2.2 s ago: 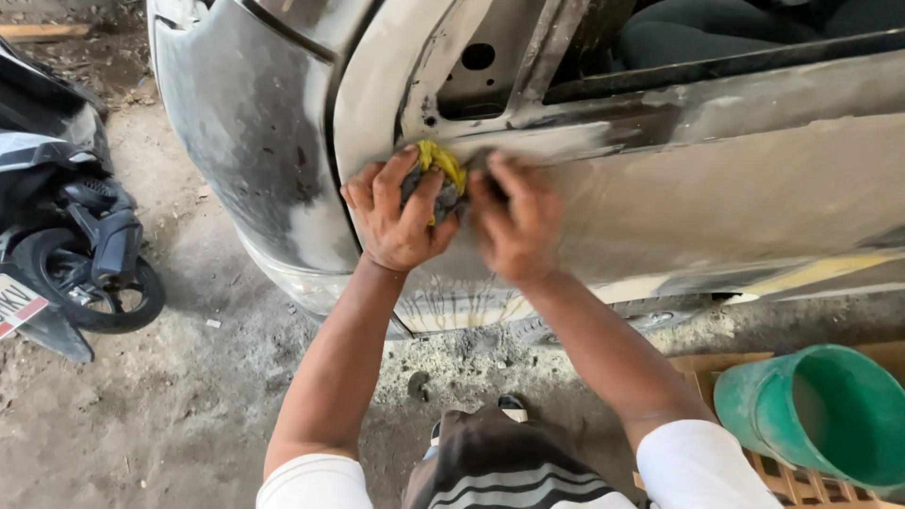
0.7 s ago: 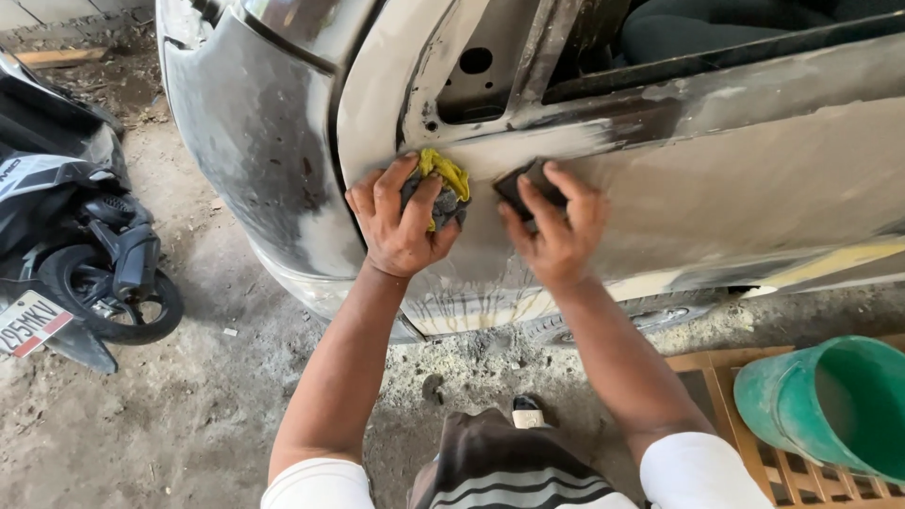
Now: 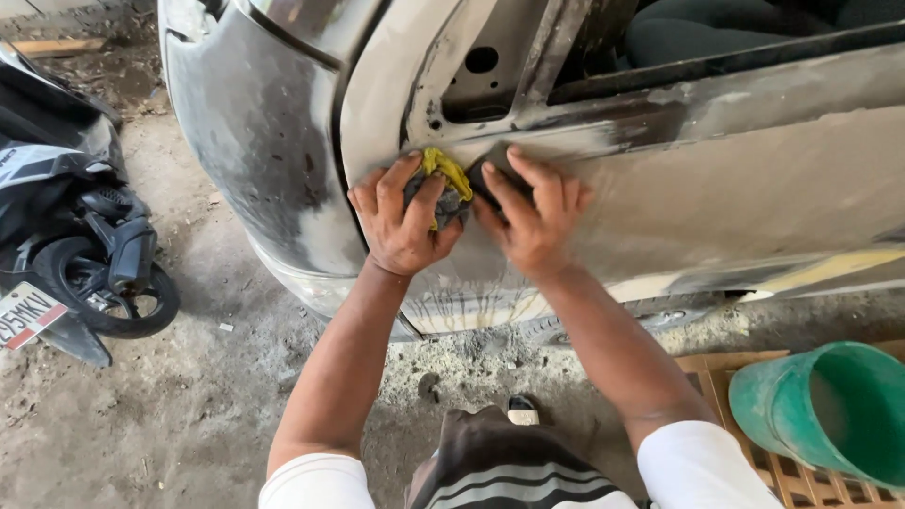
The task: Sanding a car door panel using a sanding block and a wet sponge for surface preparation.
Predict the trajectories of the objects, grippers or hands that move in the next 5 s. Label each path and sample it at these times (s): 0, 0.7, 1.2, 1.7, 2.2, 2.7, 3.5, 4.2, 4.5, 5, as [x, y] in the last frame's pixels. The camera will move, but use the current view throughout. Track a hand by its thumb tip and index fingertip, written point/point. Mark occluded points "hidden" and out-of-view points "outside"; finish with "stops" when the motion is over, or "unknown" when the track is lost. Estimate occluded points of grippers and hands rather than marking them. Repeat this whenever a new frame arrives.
yellow and gray sponge rag: [441, 184] [440, 185] [549, 149] [506, 143] [595, 148] [388, 205] [389, 213] [384, 141] stops
black sanding block: [502, 175] [498, 167] [709, 133] [733, 132] [704, 139] [468, 175] [480, 233] [474, 226] [475, 233] [473, 210]
left hand: [454, 207]/[437, 175] [456, 210]/[430, 174] [576, 160]/[562, 138] [525, 138]/[521, 135] [603, 159]/[603, 149] [397, 211]/[383, 197] [400, 215]/[382, 205] [401, 148]/[374, 127] [396, 154]/[364, 138] [397, 150]/[364, 136]
right hand: [483, 185]/[507, 161] [473, 182]/[480, 155] [671, 147]/[711, 119] [699, 152]/[740, 118] [672, 158]/[709, 124] [460, 202]/[462, 175] [481, 245]/[460, 234] [475, 243]/[460, 238] [467, 244]/[454, 227] [492, 243]/[454, 231]

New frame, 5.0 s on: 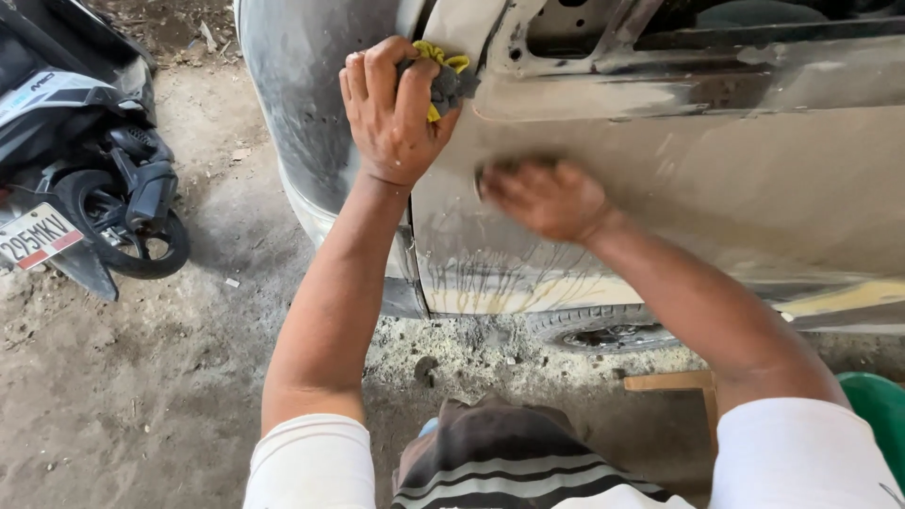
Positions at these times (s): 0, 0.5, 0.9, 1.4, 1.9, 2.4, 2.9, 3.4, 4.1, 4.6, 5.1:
yellow and gray sponge rag: [441, 76] [440, 79] [437, 75] [438, 71] [473, 41] [476, 43] [477, 50] [475, 53] [473, 61] [476, 59] [479, 50]
black sanding block: [509, 178] [502, 126] [507, 144] [508, 211] [506, 178] [522, 138] [516, 200] [504, 131] [501, 140] [518, 153] [521, 204]
left hand: [457, 91]/[431, 67] [455, 90]/[428, 68] [457, 90]/[428, 65] [458, 88]/[429, 61] [487, 56]/outside [482, 76]/[466, 27] [487, 70]/[472, 31] [491, 73]/[469, 34] [491, 79]/[469, 39] [488, 84]/[473, 43] [484, 75]/[472, 39]
right hand: [522, 215]/[488, 197] [495, 158]/[490, 138] [495, 170]/[495, 148] [508, 219]/[489, 202] [501, 198]/[491, 184] [519, 172]/[508, 151] [509, 217]/[498, 200] [497, 161]/[480, 140] [495, 168]/[484, 147] [510, 180]/[503, 164] [517, 221]/[504, 208]

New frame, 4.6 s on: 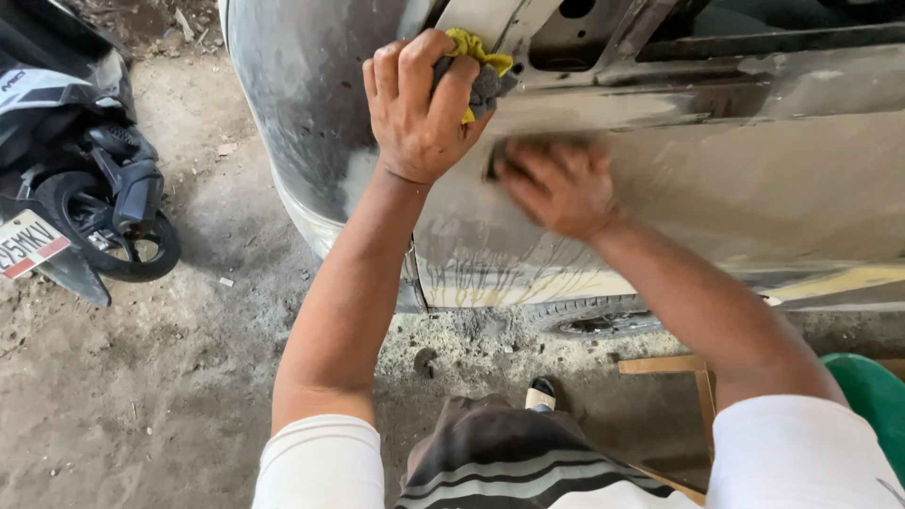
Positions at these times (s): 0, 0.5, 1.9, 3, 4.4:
black sanding block: [516, 160] [520, 209] [509, 194] [514, 215] [498, 175]
right hand: [509, 187]/[501, 172] [515, 227]/[502, 214] [521, 214]/[492, 203] [513, 238]/[494, 224] [495, 209]/[470, 188]

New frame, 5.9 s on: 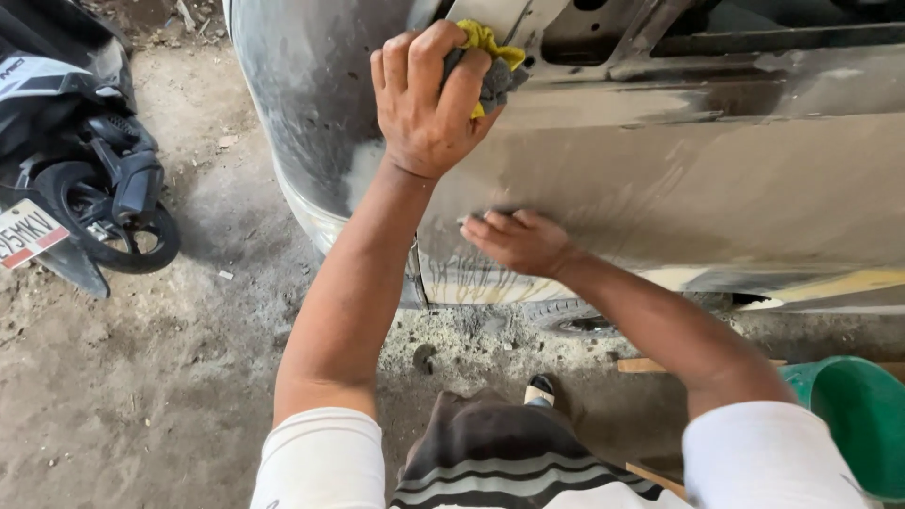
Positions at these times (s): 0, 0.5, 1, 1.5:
black sanding block: [488, 222] [537, 166] [521, 125] [516, 172]
right hand: [484, 233]/[468, 219] [532, 188]/[514, 166] [513, 145]/[507, 116] [515, 190]/[495, 168]

